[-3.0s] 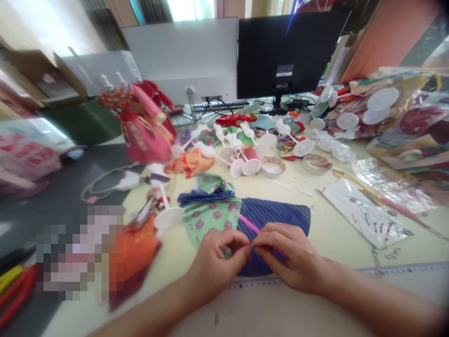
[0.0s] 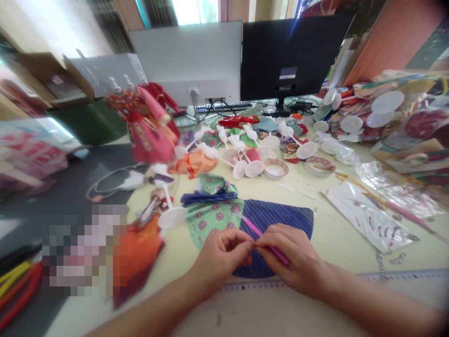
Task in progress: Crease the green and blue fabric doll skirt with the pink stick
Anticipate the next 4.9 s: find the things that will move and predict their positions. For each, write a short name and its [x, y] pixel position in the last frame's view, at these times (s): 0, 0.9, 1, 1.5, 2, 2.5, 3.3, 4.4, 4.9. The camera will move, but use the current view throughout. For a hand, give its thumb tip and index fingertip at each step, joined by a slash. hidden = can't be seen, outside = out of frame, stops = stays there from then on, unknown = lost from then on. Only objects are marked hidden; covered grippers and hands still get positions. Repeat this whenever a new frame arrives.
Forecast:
pink pen-like stick: [265, 240] [265, 239] [265, 241] [265, 243] [267, 239] [267, 238] [269, 231] [288, 244] [287, 250]
left hand: [257, 242]/[256, 251] [256, 247]/[267, 252] [257, 246]/[266, 253] [257, 248]/[258, 257] [253, 249]/[255, 253] [254, 239]/[260, 242] [251, 236]/[258, 243] [245, 227]/[250, 234] [248, 229]/[250, 237]
right hand: [262, 247]/[257, 248] [262, 247]/[259, 250] [262, 248]/[259, 250] [262, 251]/[258, 252] [264, 248]/[259, 248] [267, 247]/[259, 245] [272, 246]/[262, 240] [295, 251]/[282, 246] [294, 255]/[278, 253]

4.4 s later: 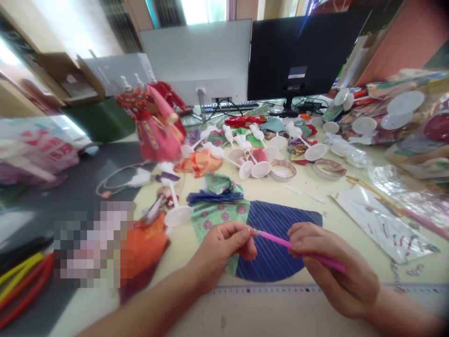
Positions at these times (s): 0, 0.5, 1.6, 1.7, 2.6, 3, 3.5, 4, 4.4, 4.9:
pink pen-like stick: [299, 249] [297, 255] [281, 287] [280, 288] [277, 289] [277, 290] [277, 290] [277, 290] [277, 290] [285, 280]
left hand: [252, 229]/[256, 236] [255, 232]/[257, 240] [237, 263]/[229, 278] [238, 263]/[229, 279] [241, 268]/[234, 278] [242, 267]/[236, 277] [244, 267]/[237, 275] [248, 273]/[239, 273] [248, 273]/[240, 272] [242, 270]/[240, 275]
right hand: [305, 256]/[293, 251] [305, 261]/[289, 258] [290, 288]/[280, 302] [289, 288]/[279, 302] [286, 291]/[274, 305] [287, 292]/[276, 305] [287, 292]/[276, 305] [287, 292]/[276, 306] [287, 290]/[275, 304] [293, 281]/[281, 292]

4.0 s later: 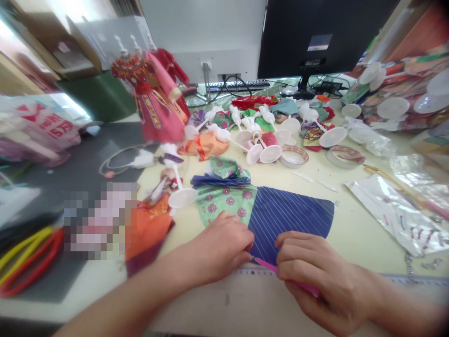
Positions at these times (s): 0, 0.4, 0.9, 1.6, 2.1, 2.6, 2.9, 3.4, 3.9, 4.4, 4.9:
pink pen-like stick: [286, 275] [286, 275] [296, 267] [301, 251] [283, 215] [283, 214] [298, 199] [320, 175] [329, 170] stops
green floral and blue striped doll skirt: [259, 218] [259, 218] [259, 218] [259, 218] [259, 218] [260, 220] [259, 214] [256, 223] [258, 226] [258, 228] [261, 234]
left hand: [253, 257]/[244, 256] [252, 256]/[245, 255] [247, 254]/[245, 258] [251, 230]/[246, 238] [224, 210]/[241, 206] [236, 217]/[235, 212] [243, 229]/[241, 227] [272, 313]/[289, 287] [230, 213]/[233, 213] [234, 221]/[235, 219] [243, 242]/[243, 237]
right hand: [296, 278]/[285, 291] [296, 276]/[284, 289] [304, 268]/[291, 278] [306, 255]/[292, 256] [281, 233]/[272, 224] [288, 227]/[273, 225] [295, 209]/[286, 207] [310, 191]/[307, 188] [318, 189]/[314, 184] stops

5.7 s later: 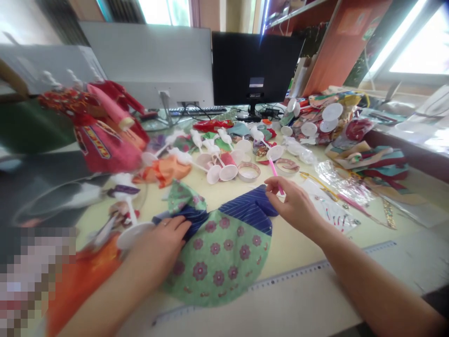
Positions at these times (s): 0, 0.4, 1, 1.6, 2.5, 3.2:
pink pen-like stick: [276, 175] [266, 192] [268, 192] [270, 183] [263, 197] [260, 198]
green floral and blue striped doll skirt: [218, 245] [215, 243] [219, 245] [219, 244] [219, 250] [226, 255]
left hand: [180, 237]/[190, 225] [178, 236]/[189, 224] [181, 234]/[189, 226] [184, 232]/[189, 225] [193, 236]/[196, 226] [211, 256]/[211, 247]
right hand: [270, 194]/[266, 186] [265, 206]/[259, 199] [269, 204]/[261, 199] [268, 197]/[262, 192] [261, 206]/[255, 203] [256, 208]/[251, 204]

